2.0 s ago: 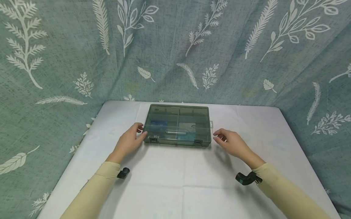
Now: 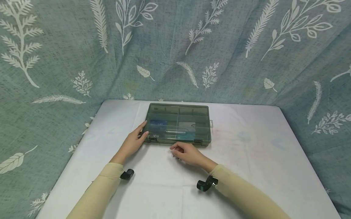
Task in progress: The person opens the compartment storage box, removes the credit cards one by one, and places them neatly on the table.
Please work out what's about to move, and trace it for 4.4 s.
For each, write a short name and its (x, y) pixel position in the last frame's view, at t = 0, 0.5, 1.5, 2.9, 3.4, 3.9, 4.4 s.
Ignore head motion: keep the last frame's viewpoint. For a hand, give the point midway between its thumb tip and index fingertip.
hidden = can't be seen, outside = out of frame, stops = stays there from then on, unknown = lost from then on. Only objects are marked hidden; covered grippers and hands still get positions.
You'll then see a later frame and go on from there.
right hand: (164, 150) (156, 149) (147, 145) (144, 140) (143, 145) (144, 145) (147, 145)

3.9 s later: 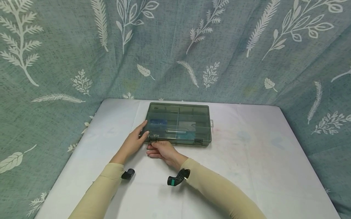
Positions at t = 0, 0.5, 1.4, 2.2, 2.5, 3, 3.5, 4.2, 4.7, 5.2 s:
right hand: (144, 145) (148, 144) (164, 144) (179, 143) (184, 143) (187, 142) (187, 145) (189, 147) (199, 146) (209, 132)

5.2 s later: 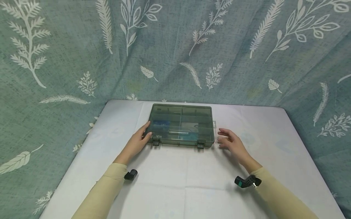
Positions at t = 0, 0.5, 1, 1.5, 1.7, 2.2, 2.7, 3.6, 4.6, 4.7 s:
translucent gray-green compartment storage box: (181, 125) (181, 126) (180, 126) (180, 126) (180, 126) (180, 127) (180, 128) (179, 133) (178, 139) (178, 140)
left hand: (145, 127) (145, 127) (145, 128) (143, 130) (143, 130) (143, 131) (142, 130) (139, 127) (132, 117) (132, 117)
right hand: (212, 133) (205, 133) (203, 135) (203, 135) (203, 136) (204, 137) (206, 137) (210, 131) (213, 124) (213, 123)

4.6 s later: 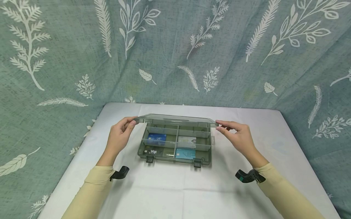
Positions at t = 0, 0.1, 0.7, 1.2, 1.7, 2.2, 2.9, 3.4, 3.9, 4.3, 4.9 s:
left hand: (131, 119) (130, 119) (130, 116) (129, 115) (128, 107) (131, 101) (134, 97) (137, 94) (138, 93) (138, 94) (139, 100)
right hand: (210, 126) (211, 125) (212, 121) (212, 117) (211, 111) (210, 106) (209, 100) (208, 98) (209, 99) (208, 103) (206, 108)

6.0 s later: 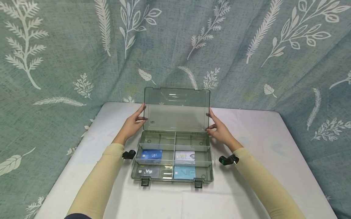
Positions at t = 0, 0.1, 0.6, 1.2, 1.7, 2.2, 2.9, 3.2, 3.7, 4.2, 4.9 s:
left hand: (139, 112) (139, 113) (138, 118) (139, 120) (139, 121) (139, 122) (138, 124) (137, 127) (136, 131) (137, 137) (138, 150)
right hand: (201, 119) (201, 120) (200, 123) (200, 126) (200, 128) (200, 128) (201, 129) (202, 129) (203, 131) (200, 136) (196, 147)

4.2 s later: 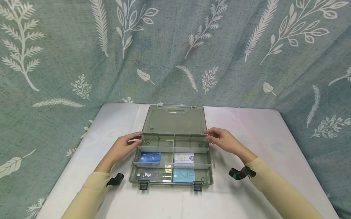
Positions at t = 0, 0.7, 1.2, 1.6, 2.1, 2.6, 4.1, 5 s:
left hand: (136, 137) (137, 150) (137, 153) stops
right hand: (199, 135) (194, 146) (190, 152) (187, 153) (188, 153) (187, 151) (177, 151) (186, 151)

